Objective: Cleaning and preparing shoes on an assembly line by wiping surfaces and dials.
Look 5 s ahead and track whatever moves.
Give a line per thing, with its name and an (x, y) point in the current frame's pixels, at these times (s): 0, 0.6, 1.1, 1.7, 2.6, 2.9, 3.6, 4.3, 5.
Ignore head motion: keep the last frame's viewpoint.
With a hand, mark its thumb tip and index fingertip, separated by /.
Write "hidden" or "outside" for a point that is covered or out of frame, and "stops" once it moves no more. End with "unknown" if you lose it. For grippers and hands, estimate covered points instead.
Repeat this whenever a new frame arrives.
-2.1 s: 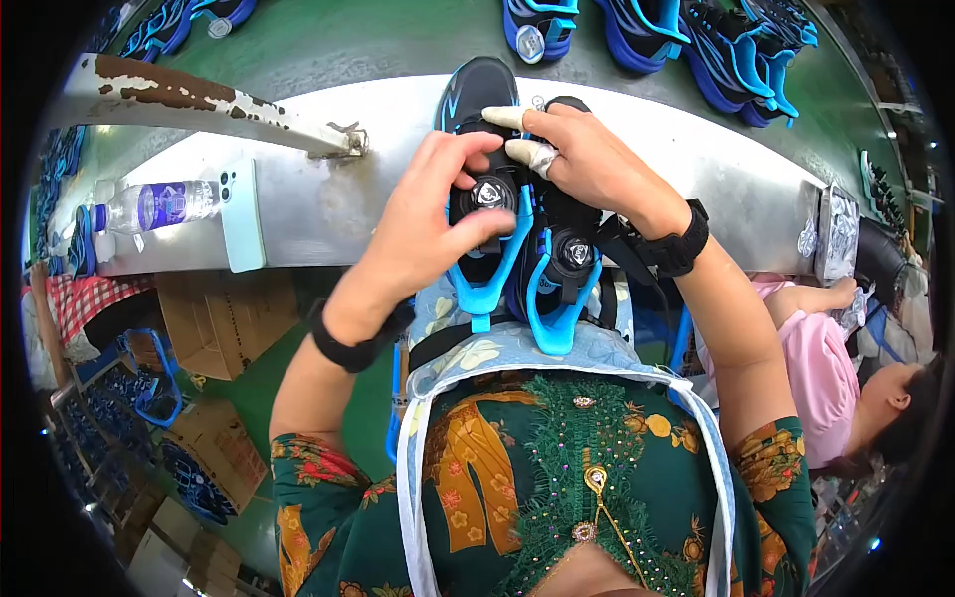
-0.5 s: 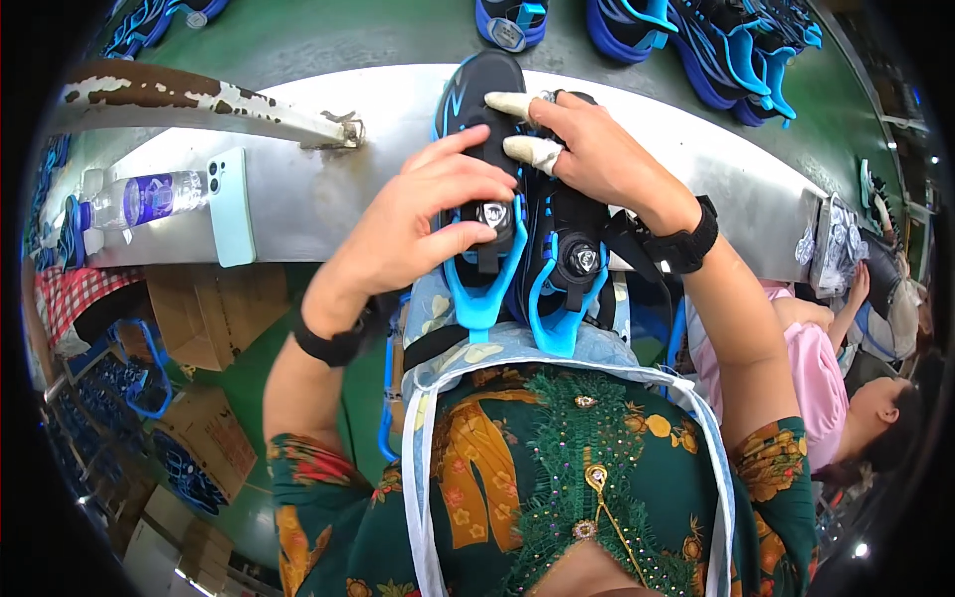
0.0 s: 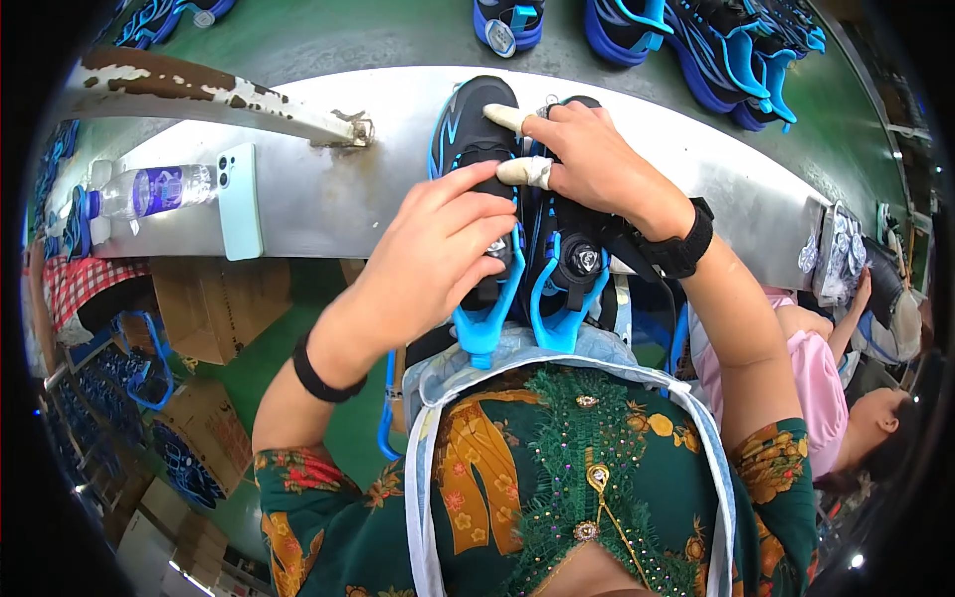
black and blue dial sneaker, left foot: (477, 201) (477, 216) (476, 220) (486, 225) (491, 218) (491, 218) (491, 218) (482, 162) outside
black and blue dial sneaker, right foot: (571, 231) (571, 231) (571, 231) (571, 231) (594, 232) (593, 230) (589, 217) (566, 211) outside
black and blue dial sneaker, right foot: (624, 30) (624, 30) (624, 30) (624, 30) (624, 30) (624, 30) (624, 30) outside (688, 6)
left hand: (493, 261)/(503, 238) (485, 276)/(499, 276) (482, 269)/(512, 271) (488, 271)/(516, 276) (561, 277)/(587, 280) (562, 277)/(584, 280) (574, 288)/(585, 294) (500, 261)/(522, 206) outside
right hand: (511, 171)/(496, 114) (508, 165)/(489, 132) (496, 271)/(479, 244) (526, 256)/(508, 226) (588, 282)/(580, 250) (604, 283)/(581, 240) (604, 288)/(618, 204) (603, 42)/outside (673, 67)/(681, 42)

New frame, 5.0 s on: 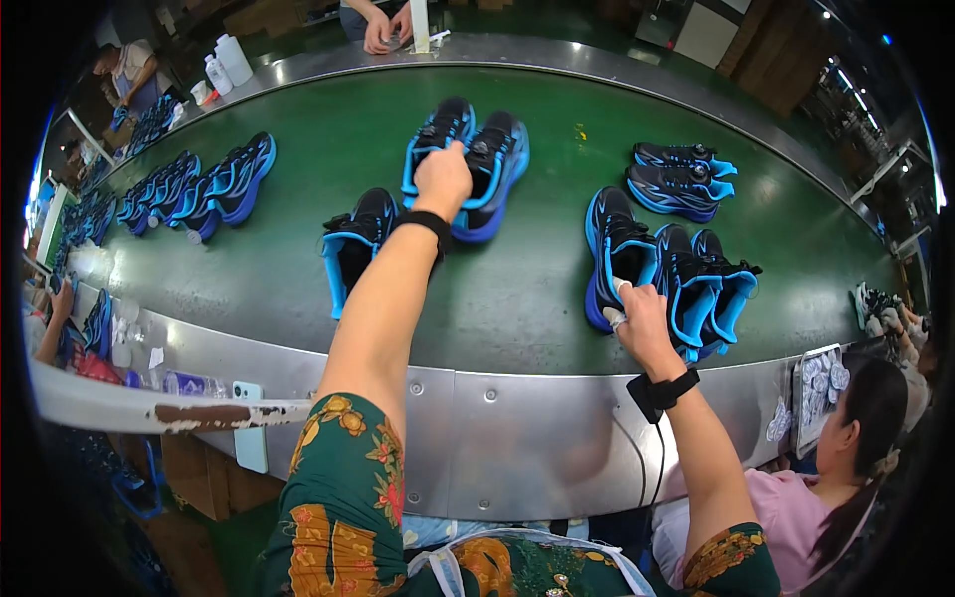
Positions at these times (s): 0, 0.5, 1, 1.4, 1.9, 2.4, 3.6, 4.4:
black and blue dial sneaker, left foot: (437, 146) (408, 180) stops
black and blue dial sneaker, right foot: (491, 173) (460, 192) stops
black and blue dial sneaker, left foot: (355, 246) (368, 263) (456, 469) (456, 469) (456, 469) (465, 460) (478, 498) (482, 514)
black and blue dial sneaker, right foot: (616, 254) (616, 312) (532, 464) (529, 479) (547, 483) (538, 513) (567, 506) (575, 508)
left hand: (456, 164)/(458, 152) (385, 311)/(375, 308) (461, 527)/(470, 516) (505, 521)/(510, 519) (529, 516)/(526, 516) (440, 465)/(435, 465) (503, 492)/(503, 477) (508, 511)/(520, 479)
right hand: (610, 312)/(617, 284) (605, 343)/(623, 327) (523, 569)/(510, 537) (553, 495)/(509, 479) (564, 496)/(565, 474) (502, 464)/(455, 455) (582, 517)/(581, 496) (590, 508)/(594, 488)

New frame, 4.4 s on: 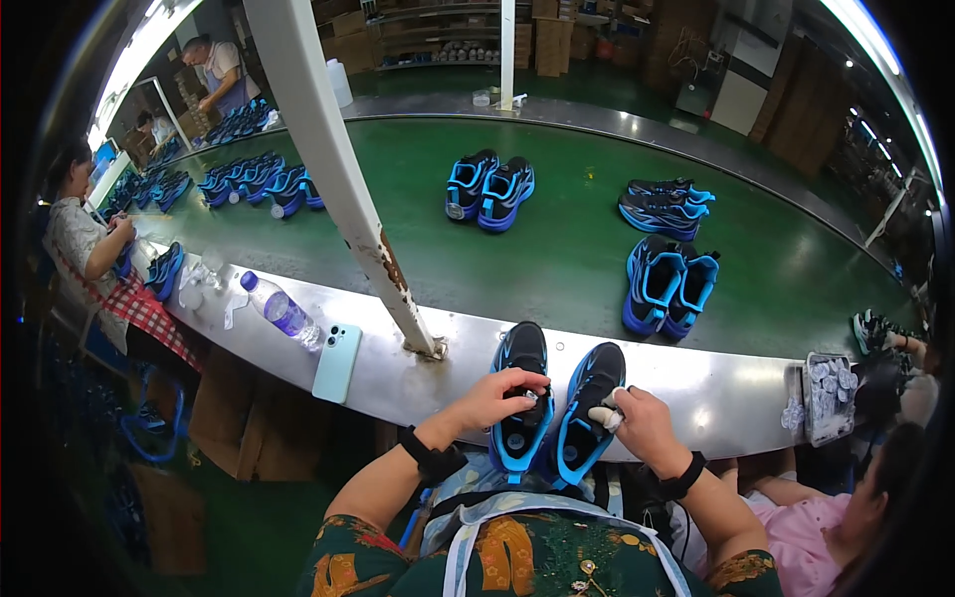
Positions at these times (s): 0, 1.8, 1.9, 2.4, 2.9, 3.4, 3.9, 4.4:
left hand: (537, 406)/(547, 384) (528, 402)/(533, 385) (525, 404)/(535, 383) (527, 407)/(539, 378) (528, 403)/(541, 370) (520, 409)/(538, 384) (516, 398)/(537, 374) (567, 417)/(582, 429)
right hand: (600, 414)/(602, 396) (588, 416)/(586, 393) (596, 408)/(591, 389) (550, 377)/(531, 350) (545, 377)/(534, 355) (544, 377)/(533, 356) (552, 372)/(542, 354) (591, 426)/(577, 392)

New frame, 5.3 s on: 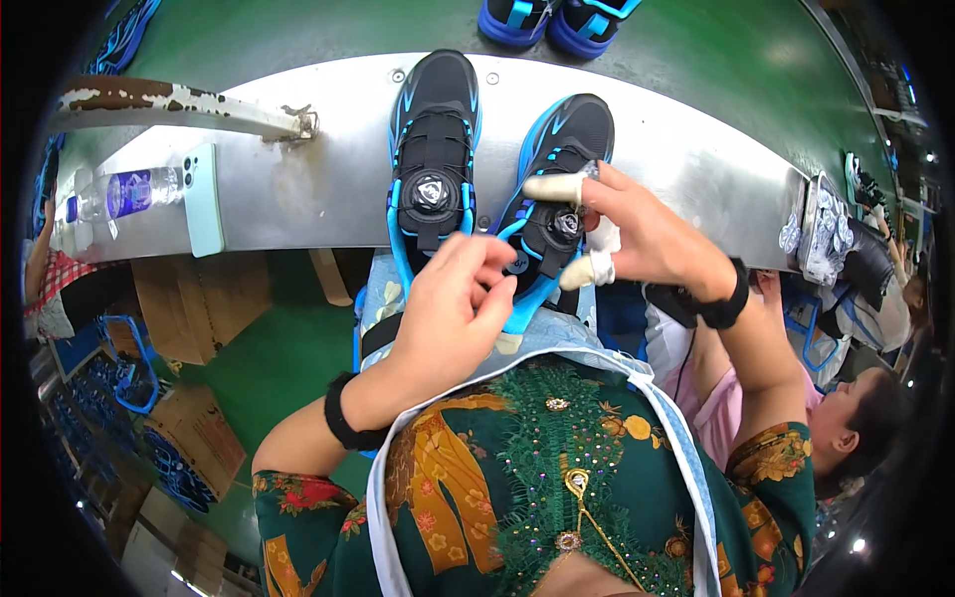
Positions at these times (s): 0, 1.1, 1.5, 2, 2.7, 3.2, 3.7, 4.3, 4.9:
black and blue dial sneaker, left foot: (433, 172) (433, 172) (433, 172) (433, 172) (431, 175) (435, 183) (437, 177) (445, 178) (494, 167)
black and blue dial sneaker, right foot: (552, 206) (558, 204) (561, 205) (566, 204) (531, 220) (531, 220) (531, 220) (531, 220) (569, 195)
left hand: (505, 284)/(505, 259) (540, 252)/(547, 263) (530, 236)/(547, 253) (535, 237)/(552, 256) (441, 200)/(423, 168) (427, 216)/(471, 180) (413, 223)/(445, 226) (424, 226)/(452, 235) (457, 226)/(453, 150)
right hand: (569, 284)/(538, 193) (557, 238)/(547, 205) (583, 208)/(578, 177) (573, 248)/(552, 199) (561, 178)/(527, 138) (479, 153)/(445, 123) (437, 220)/(417, 185) (465, 199)/(464, 177) (554, 253)/(608, 176)

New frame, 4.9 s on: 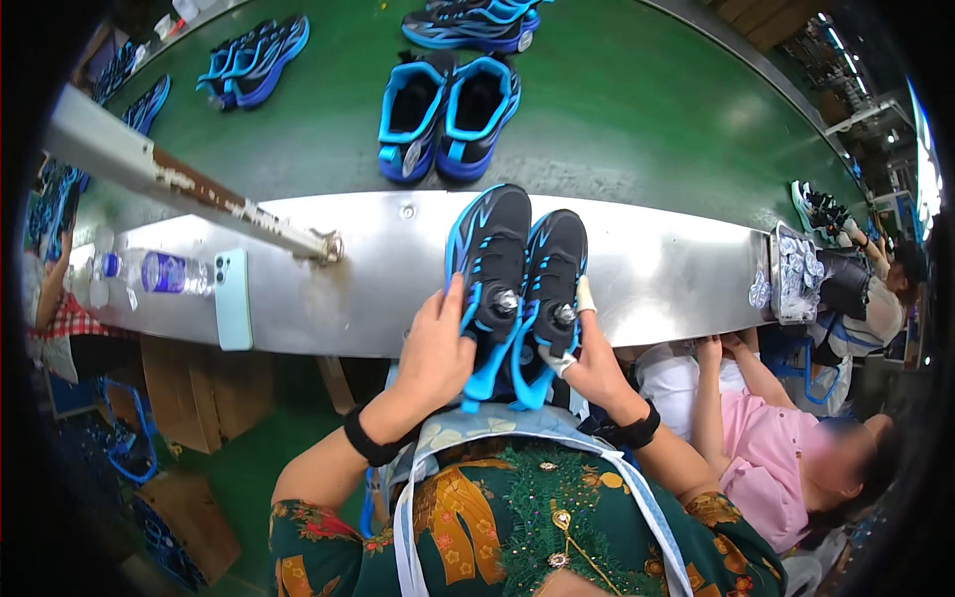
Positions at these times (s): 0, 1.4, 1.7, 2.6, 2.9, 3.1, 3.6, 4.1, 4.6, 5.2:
black and blue dial sneaker, left foot: (486, 287) (530, 67) stops
black and blue dial sneaker, right foot: (549, 303) (583, 82) (583, 82) (583, 82) (583, 82) (583, 82) (583, 82) (583, 82) (583, 82) (559, 75)
black and blue dial sneaker, left foot: (412, 116) (408, 232) (398, 255) (398, 255) (398, 255) (396, 266) (421, 256) (434, 273) (437, 269) (436, 265)
black and blue dial sneaker, right foot: (479, 116) (493, 251) (491, 295) (517, 299) (518, 311) (525, 304) stops
black and blue dial sneaker, left foot: (466, 30) (466, 30) (466, 30) (466, 30) (466, 30) (466, 30) (466, 30) (422, 35) (335, 48) (332, 64)
black and blue dial sneaker, right foot: (485, 6) (485, 6) (485, 6) (485, 6) (485, 6) (485, 6) (485, 6) outside (400, 17) (382, 49)
left hand: (461, 337)/(453, 275) (380, 310)/(386, 290) (453, 369)/(466, 367) (510, 348)/(517, 360) (438, 337)/(437, 323) (353, 276)/(344, 263) (394, 309)/(392, 302) (387, 337)/(399, 330) (385, 333)/(402, 326) (380, 324)/(397, 316)
right hand: (541, 352)/(579, 282) (503, 341)/(500, 320) (550, 334)/(522, 298) (527, 333)/(521, 304) (518, 269)/(500, 236) (424, 253)/(374, 222) (443, 146)/(401, 116) (485, 32)/(461, 21) (334, 65)/(350, 47) (567, 82)/(573, 80)

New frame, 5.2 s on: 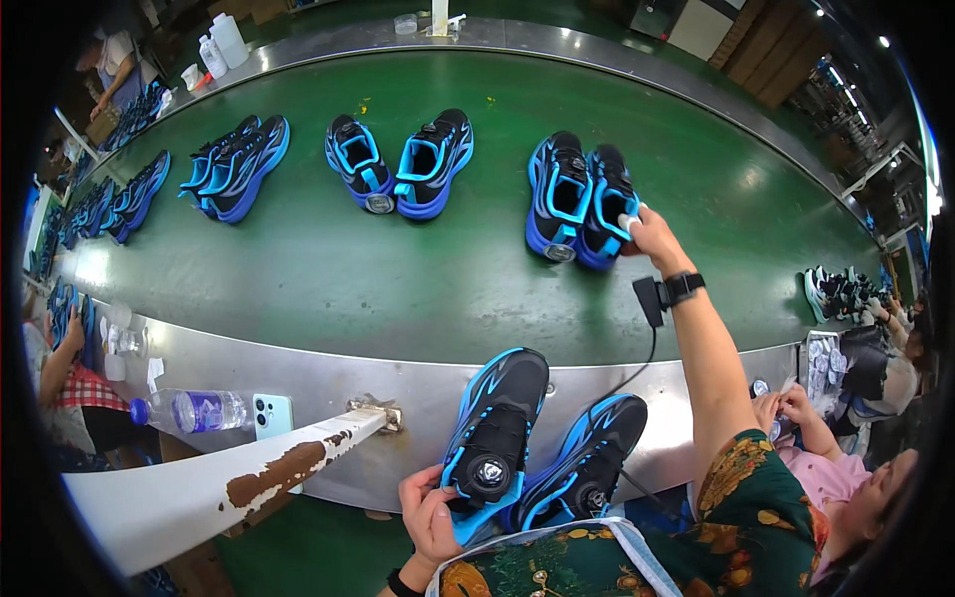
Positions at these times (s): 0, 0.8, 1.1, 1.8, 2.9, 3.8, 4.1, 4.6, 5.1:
black and blue dial sneaker, left foot: (557, 194) (523, 193) (512, 270) stops
black and blue dial sneaker, right foot: (606, 206) (577, 173) (569, 268) (569, 268) hidden hidden hidden hidden hidden
black and blue dial sneaker, left foot: (492, 443) (495, 439) (490, 441) (479, 460) (507, 491) (512, 493) (512, 491) (508, 493) (519, 494)
left hand: (442, 506)/(455, 491) (463, 506)/(466, 498) (477, 511)/(491, 508) (490, 490)/(494, 503) (516, 507)/(528, 487) (511, 511)/(529, 481) (511, 510)/(531, 482) (507, 510)/(524, 481) (514, 515)/(528, 491)
right hand: (615, 215)/(617, 207) (533, 226)/(522, 197) (516, 475)/(470, 467) (512, 477)/(484, 465) (601, 496)/(613, 474) (604, 489)/(628, 481) (598, 494)/(613, 475) (593, 497)/(605, 474) (596, 501)/(605, 480)

